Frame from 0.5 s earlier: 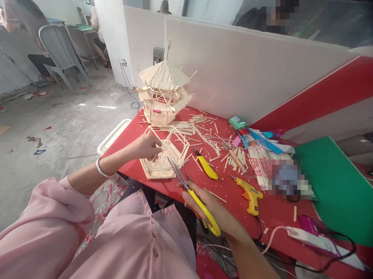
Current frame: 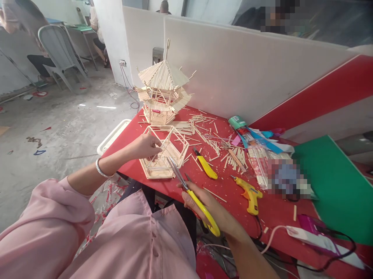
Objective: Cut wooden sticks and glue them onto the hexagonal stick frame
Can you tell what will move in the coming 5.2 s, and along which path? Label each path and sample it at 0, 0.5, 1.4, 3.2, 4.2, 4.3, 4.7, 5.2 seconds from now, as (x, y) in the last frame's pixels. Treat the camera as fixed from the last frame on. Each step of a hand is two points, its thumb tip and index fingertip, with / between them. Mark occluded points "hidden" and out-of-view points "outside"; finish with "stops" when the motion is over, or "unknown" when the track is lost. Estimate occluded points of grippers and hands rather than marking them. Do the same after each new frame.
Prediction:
yellow-handled scissors: hidden (190, 193) (190, 192) (230, 206) (238, 199) (234, 202) (234, 207) (218, 168)
thin wooden stick: (155, 158) (155, 157) (155, 157) (223, 176) (211, 168) (211, 168) (211, 172) (206, 191)
left hand: (160, 150)/(161, 153) (159, 151)/(160, 153) (160, 150)/(162, 151) (212, 185)/(211, 192) (206, 181)/(206, 182) (206, 181)/(205, 182) (205, 182)/(203, 182) (208, 189)/(207, 189)

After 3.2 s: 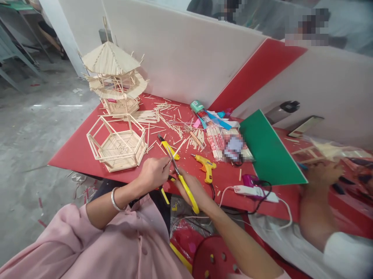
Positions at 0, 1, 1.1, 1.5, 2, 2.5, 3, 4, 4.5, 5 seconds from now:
yellow-handled scissors: (181, 179) (188, 172) (183, 175) (181, 178) (174, 148) (171, 133) (162, 131) (153, 126) stops
thin wooden stick: (175, 154) (167, 150) (167, 149) (166, 153) (160, 171) (135, 177) (100, 140) (106, 144) stops
left hand: (167, 164)/(166, 171) (163, 162)/(164, 163) (162, 162)/(163, 163) (160, 163)/(162, 164) (161, 168)/(162, 169) (141, 169)/(144, 170) (109, 133)/(105, 133) (117, 138)/(111, 139) stops
right hand: (175, 180)/(172, 174) (186, 177)/(177, 167) (181, 180)/(174, 173) (177, 185)/(171, 181) unknown

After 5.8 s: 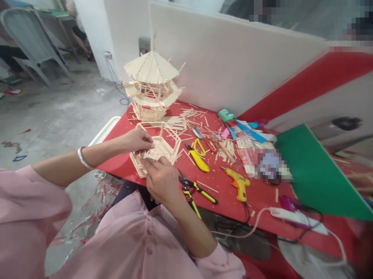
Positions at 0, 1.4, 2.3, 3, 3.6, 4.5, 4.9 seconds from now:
yellow hot glue gun: (239, 181) hidden (180, 134) stops

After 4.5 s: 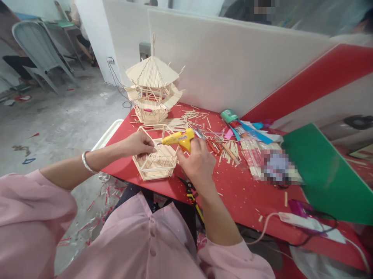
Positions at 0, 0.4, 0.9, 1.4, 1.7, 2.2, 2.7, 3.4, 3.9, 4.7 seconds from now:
yellow hot glue gun: (181, 139) (181, 139) (181, 139) (181, 139) (181, 140) (182, 139) (182, 139) (182, 139) (178, 153) (168, 163)
right hand: (182, 148)/(189, 142) (182, 148)/(188, 143) (181, 148)/(188, 142) (181, 149)/(188, 143) (181, 149)/(188, 142) (181, 148)/(188, 142) (181, 148)/(189, 143) (181, 148)/(188, 143) (177, 161)/(183, 156) (176, 173)/(176, 166)

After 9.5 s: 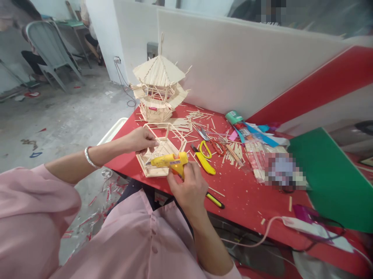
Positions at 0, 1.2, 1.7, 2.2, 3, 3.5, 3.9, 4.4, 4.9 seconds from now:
yellow hot glue gun: (174, 161) (176, 160) (176, 162) (176, 162) (175, 162) (175, 162) (174, 161) (175, 161) (181, 163)
right hand: (173, 168)/(179, 163) (172, 168)/(180, 167) (171, 169)/(180, 167) (171, 170)/(178, 168) (171, 170)/(179, 174) (170, 170)/(178, 172) (170, 170)/(177, 169) (170, 169)/(177, 168) (176, 172)/(185, 173)

